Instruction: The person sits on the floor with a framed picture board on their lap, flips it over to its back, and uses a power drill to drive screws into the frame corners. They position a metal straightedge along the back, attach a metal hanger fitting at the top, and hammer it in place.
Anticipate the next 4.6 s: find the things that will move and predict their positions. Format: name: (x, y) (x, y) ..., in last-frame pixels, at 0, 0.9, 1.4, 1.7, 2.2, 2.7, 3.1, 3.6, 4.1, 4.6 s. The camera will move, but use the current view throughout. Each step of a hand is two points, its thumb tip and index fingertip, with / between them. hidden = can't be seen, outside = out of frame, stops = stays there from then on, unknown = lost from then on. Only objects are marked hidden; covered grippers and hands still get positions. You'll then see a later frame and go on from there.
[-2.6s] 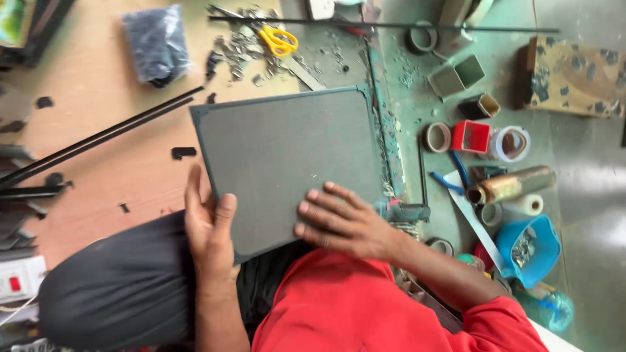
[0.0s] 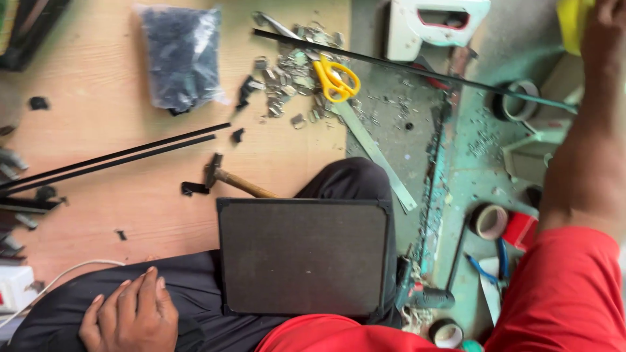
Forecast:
black-framed deity picture: (304, 256) (300, 244) (294, 238) (294, 245) (294, 244) (294, 235) stops
black round washer: hidden (409, 161) (384, 213) (383, 215) (375, 198) stops
small silver screw: hidden hidden hidden hidden hidden hidden (544, 228) (387, 210) (369, 203) (370, 206)
left hand: (155, 280)/(150, 276) (384, 258)/(393, 202) (372, 253)/(379, 201) (373, 241)/(375, 201) (377, 223)/(375, 204) (372, 218)/(368, 196) (369, 213)/(365, 193) stops
right hand: outside/(589, 1) (407, 156)/(421, 157) (384, 224)/(387, 214) (383, 224)/(386, 219) (500, 194)/(509, 183) (534, 215)/(537, 213) (549, 220)/(547, 222) (398, 211)/(395, 206) (374, 201)/(381, 202) (433, 226)/(436, 228)

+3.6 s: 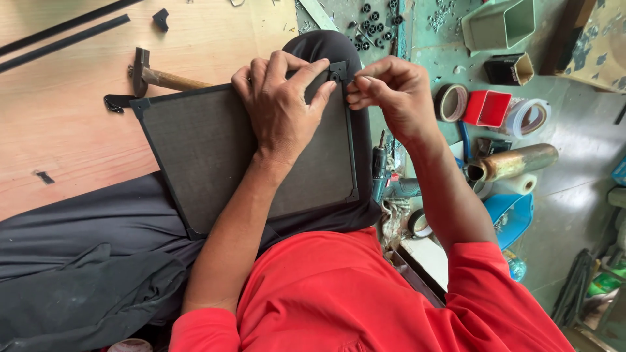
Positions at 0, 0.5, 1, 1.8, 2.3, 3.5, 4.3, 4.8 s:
black-framed deity picture: (249, 149) (250, 149) (254, 150) (256, 150) (257, 148) (264, 153) stops
cordless power drill: (384, 176) (384, 176) (384, 176) (383, 175) (461, 123) (411, 77) (396, 81) (392, 81)
small silver screw: (352, 80) (332, 75) stops
left hand: (333, 85)/(323, 62) (331, 82)/(323, 59) (333, 83)/(323, 60) (334, 82)/(329, 57) (332, 84)/(333, 65) (334, 81)/(335, 68) (334, 85)/(331, 71) (333, 84)/(328, 72)
right hand: (364, 78)/(360, 75) (337, 72)/(344, 72) (399, 110)/(401, 112) (389, 199)/(394, 162) (454, 146)/(458, 126) (430, 116)/(426, 84) (427, 116)/(423, 83) (421, 117)/(417, 84)

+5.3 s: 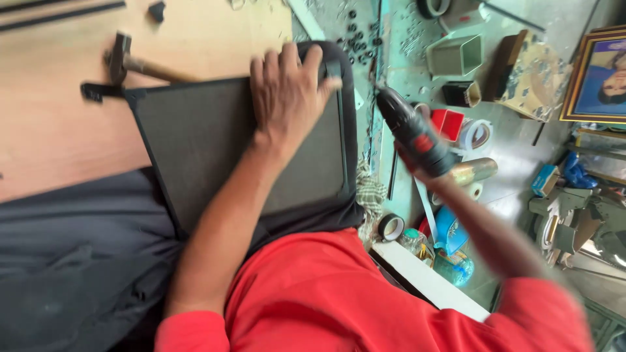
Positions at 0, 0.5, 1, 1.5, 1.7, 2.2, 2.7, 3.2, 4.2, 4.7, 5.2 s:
black-framed deity picture: (245, 150) (215, 116) (240, 136) (268, 147) (261, 144) (269, 138) (271, 134) (265, 136) (256, 135) stops
cordless power drill: (416, 132) (371, 189) stops
black round washer: hidden hidden (363, 67) (349, 88) (341, 100) stops
left hand: (340, 81)/(315, 52) outside (221, 18)/(188, 30) (258, 65)/(247, 32) (334, 107)/(346, 83) (343, 105)/(349, 84) (339, 107)/(341, 93) (341, 104)/(332, 100) (335, 101)/(330, 95) stops
right hand: (392, 146)/(400, 128) (380, 155)/(385, 144) (363, 74)/(367, 67) (345, 108)/(351, 95) (346, 109)/(352, 90) (408, 67)/(408, 62) (443, 84)/(447, 72) (441, 127)/(443, 125) (353, 98)/(352, 98) (339, 95)/(351, 98) (391, 208)/(376, 172)

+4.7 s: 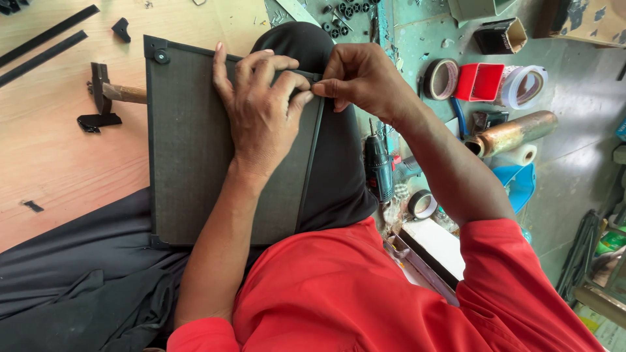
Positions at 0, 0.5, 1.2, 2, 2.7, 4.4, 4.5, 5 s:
black-framed deity picture: (230, 149) (228, 149) (220, 151) (218, 148) (218, 146) hidden outside outside
cordless power drill: (382, 168) (382, 168) (438, 110) (409, 96) (398, 95) (396, 168) stops
right hand: (316, 86)/(331, 86) (418, 184)/(395, 148) (427, 141)/(417, 111) (412, 131)/(405, 101) (416, 131)/(402, 87) (389, 147)/(393, 125) (380, 102)/(389, 69) (280, 15)/outside

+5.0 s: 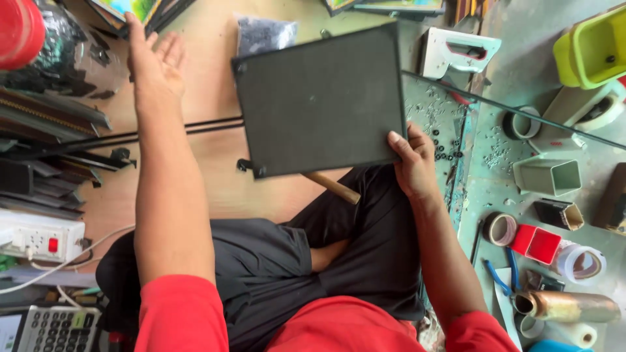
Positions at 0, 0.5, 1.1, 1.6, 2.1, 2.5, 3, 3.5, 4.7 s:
black-framed deity picture: (321, 101) (319, 75) outside (174, 4) (205, 17) hidden hidden hidden hidden
black-framed deity picture: (127, 10) (23, 26) outside (152, 20) (356, 204) (357, 224) (347, 212) (343, 208) (345, 206)
black round washer: hidden hidden hidden hidden hidden hidden (422, 165) (432, 165) (399, 179)
left hand: (126, 17)/(154, 33) outside/(20, 13) outside (55, 65)/(54, 46) (284, 152)/(285, 137) (320, 176)/(310, 158) (401, 215)/(409, 165) (401, 213)/(409, 164) (401, 182)/(400, 166)
right hand: (394, 134)/(389, 122) (383, 120)/(377, 96) (165, 8)/outside outside (436, 200)/(434, 159) (387, 213)/(412, 182) (422, 172)/(428, 163) (430, 168)/(433, 166) (495, 166)/(494, 162)

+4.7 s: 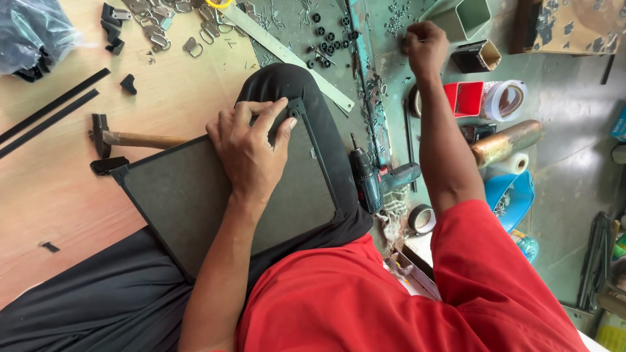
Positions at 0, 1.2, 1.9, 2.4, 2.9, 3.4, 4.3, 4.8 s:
black-framed deity picture: (233, 191) (233, 189) (224, 194) stops
cordless power drill: (373, 180) (373, 180) (373, 180) (373, 180) (373, 180) (371, 178) (373, 130) (350, 126)
small silver screw: hidden hidden (376, 109) (286, 115) (291, 115) stops
right hand: (408, 31)/(407, 25) (441, 94)/(445, 88) (387, 99)/(385, 97) (292, 111)/(295, 109) (305, 109)/(314, 108) (391, 195)/(380, 159) (392, 149)/(382, 125) (380, 146)/(368, 115)

